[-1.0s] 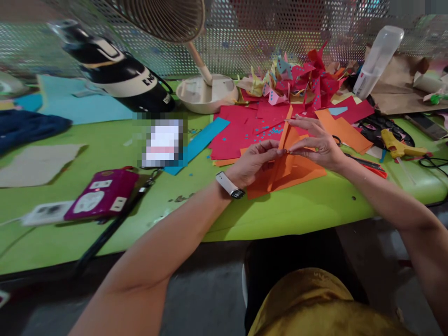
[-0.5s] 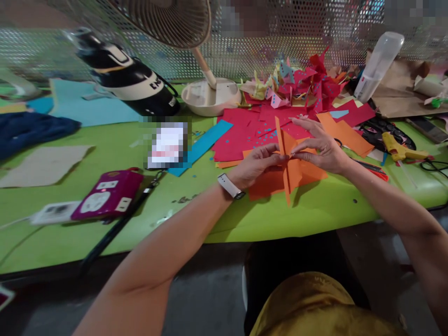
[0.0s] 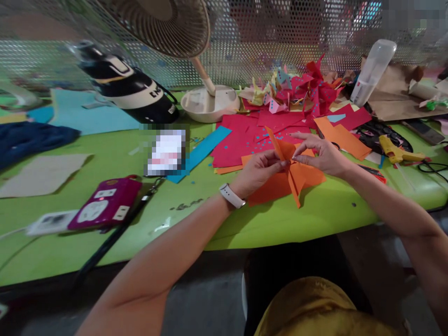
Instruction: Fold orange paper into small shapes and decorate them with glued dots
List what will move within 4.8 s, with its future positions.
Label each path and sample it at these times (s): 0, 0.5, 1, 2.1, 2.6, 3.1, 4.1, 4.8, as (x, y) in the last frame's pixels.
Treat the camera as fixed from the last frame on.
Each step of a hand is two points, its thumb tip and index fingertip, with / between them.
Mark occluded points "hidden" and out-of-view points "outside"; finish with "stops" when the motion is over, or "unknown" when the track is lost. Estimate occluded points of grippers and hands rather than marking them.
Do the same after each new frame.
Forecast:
right hand: (293, 160)/(294, 159) (291, 148)/(293, 151) (290, 150)/(292, 150) (288, 154)/(292, 147) (286, 159)/(290, 156) (284, 158)/(290, 158) (287, 157)/(295, 158) (284, 157)/(294, 162)

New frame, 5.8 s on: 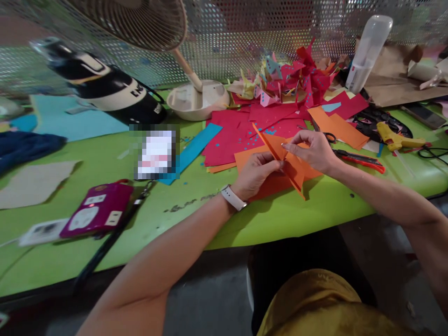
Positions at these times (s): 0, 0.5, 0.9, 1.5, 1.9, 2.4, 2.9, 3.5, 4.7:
folded orange paper shape: (282, 158) (277, 150) (275, 150) (275, 153) (276, 152) (276, 150) (278, 151) (279, 153) (279, 156)
left hand: (287, 163)/(287, 163) (279, 153)/(277, 155) (277, 153)/(273, 155) (275, 154)/(273, 155) (274, 151)/(271, 155) (278, 151)/(275, 155) (280, 153)/(277, 155) (279, 155)/(277, 157) (283, 156)/(280, 157)
right hand: (278, 144)/(290, 150) (279, 154)/(285, 147) (281, 154)/(280, 150) (285, 157)/(283, 153) (286, 155)/(282, 155) (287, 144)/(283, 146) (280, 154)/(289, 159) (280, 155)/(290, 161) (284, 160)/(288, 163)

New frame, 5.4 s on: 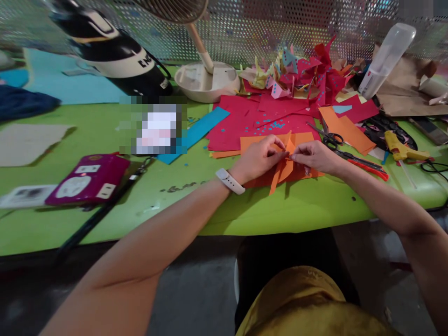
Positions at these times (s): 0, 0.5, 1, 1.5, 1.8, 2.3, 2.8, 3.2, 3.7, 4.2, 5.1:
folded orange paper shape: (287, 157) (286, 161) (288, 163) (287, 164) (288, 165) (288, 165) (289, 164) (288, 165) (288, 166) (285, 156) (290, 147)
left hand: (289, 155)/(283, 152) (287, 161)/(288, 159) (288, 166)/(285, 163) (290, 168)/(285, 167) (290, 168)/(284, 164) (290, 169)/(285, 163) (289, 169)/(284, 163) (290, 170)/(284, 163) (289, 170)/(284, 163) (285, 139)/(275, 143) (291, 152)/(285, 147)
right hand: (289, 158)/(295, 164) (292, 168)/(288, 169) (298, 169)/(297, 174) (299, 177)/(295, 173) (301, 176)/(295, 172) (301, 176)/(292, 170) (298, 175)/(294, 173) (305, 181)/(297, 174) (303, 175)/(306, 174) (295, 155)/(297, 155) (290, 145)/(296, 116)

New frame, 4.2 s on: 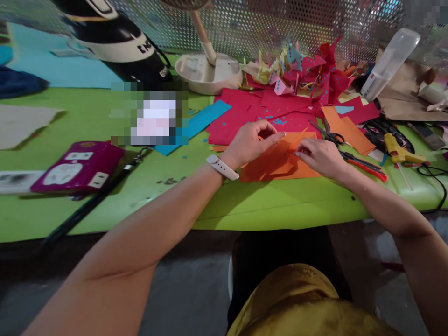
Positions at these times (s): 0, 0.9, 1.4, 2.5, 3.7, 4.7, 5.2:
folded orange paper shape: (286, 153) (292, 144) (289, 136) (282, 134) (286, 132) stops
left hand: (288, 136)/(277, 140) (294, 149)/(288, 144) (289, 139)/(283, 136) (287, 132)/(277, 140) (282, 125)/(284, 139) (294, 143)/(291, 146) (295, 142)/(288, 146)
right hand: (297, 153)/(298, 153) (293, 143)/(300, 115) (296, 138)/(299, 117) (294, 159)/(274, 154) (289, 149)/(291, 154) (289, 149)/(293, 156) (289, 149)/(293, 158)

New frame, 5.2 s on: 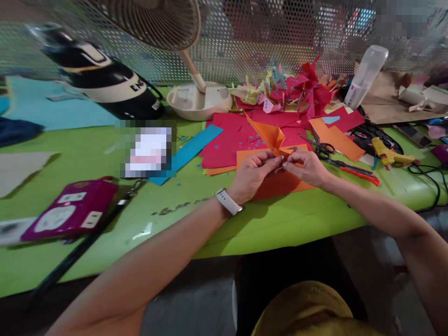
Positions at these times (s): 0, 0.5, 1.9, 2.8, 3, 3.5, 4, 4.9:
folded orange paper shape: (279, 149) (276, 147) (278, 148) (269, 142) stops
left hand: (285, 158)/(279, 162) (285, 155)/(278, 163) (285, 157)/(280, 160) (276, 149)/(274, 149) (280, 151)/(277, 152) (280, 151)/(276, 157) (277, 149)/(271, 154) (278, 150)/(272, 154)
right hand: (281, 164)/(286, 171) (279, 163)/(282, 170) (283, 163)/(285, 167) (285, 147)/(292, 147) (276, 161)/(276, 163) (278, 159)/(277, 164) (278, 158)/(281, 165) (279, 157)/(281, 162)

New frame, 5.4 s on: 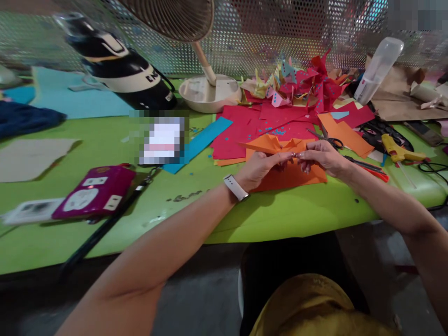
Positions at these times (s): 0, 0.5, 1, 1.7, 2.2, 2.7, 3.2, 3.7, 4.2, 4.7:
folded orange paper shape: (284, 148) (281, 147) (281, 148) (260, 140) (263, 139) (250, 135) (252, 136) stops
red and black utility knife: (368, 169) (368, 169) (368, 169) (368, 169) (367, 170) (305, 156) stops
left hand: (294, 152)/(289, 161) (288, 143)/(287, 150) (290, 145)/(288, 150) (276, 136)/(277, 142) (277, 134)/(278, 139) (264, 129)/(266, 134) (267, 128)/(267, 135) (268, 129)/(269, 135) (267, 128)/(267, 135) (268, 130)/(271, 136)
right hand: (295, 156)/(299, 162) (297, 149)/(297, 151) (295, 145)/(296, 153) (339, 151)/(341, 147) (351, 166)/(352, 161) (291, 156)/(293, 153) stops

